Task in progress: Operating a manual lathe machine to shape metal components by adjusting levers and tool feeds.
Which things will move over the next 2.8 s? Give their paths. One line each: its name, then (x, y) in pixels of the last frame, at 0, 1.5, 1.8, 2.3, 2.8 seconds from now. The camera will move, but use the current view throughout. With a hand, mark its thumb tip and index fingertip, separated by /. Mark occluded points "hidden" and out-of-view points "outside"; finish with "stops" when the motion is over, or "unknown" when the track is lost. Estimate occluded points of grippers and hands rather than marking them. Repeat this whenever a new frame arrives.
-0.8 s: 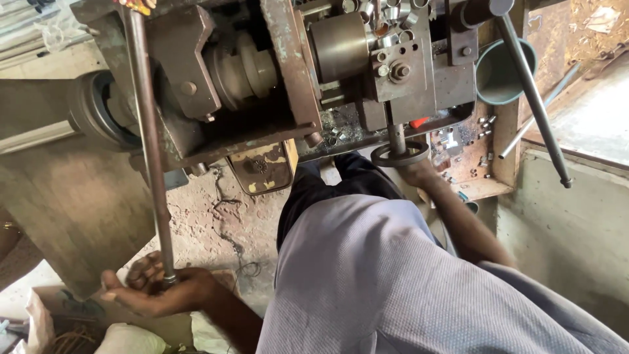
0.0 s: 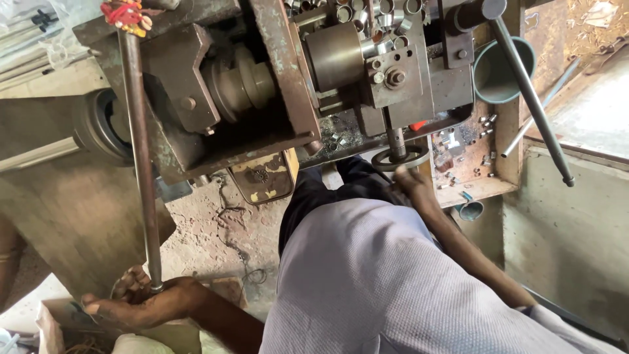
long steel lever with red thread: (143, 157) (147, 154) (156, 154) (148, 153) (150, 154)
left hand: (122, 287)/(83, 303) (147, 264)/(100, 295) (154, 280)/(119, 297) (123, 287)/(92, 288) (122, 285)/(94, 282)
right hand: (399, 171)/(393, 178) (414, 181)/(405, 185) (399, 163)/(391, 158) (409, 167)/(409, 163) (448, 149)/(426, 163)

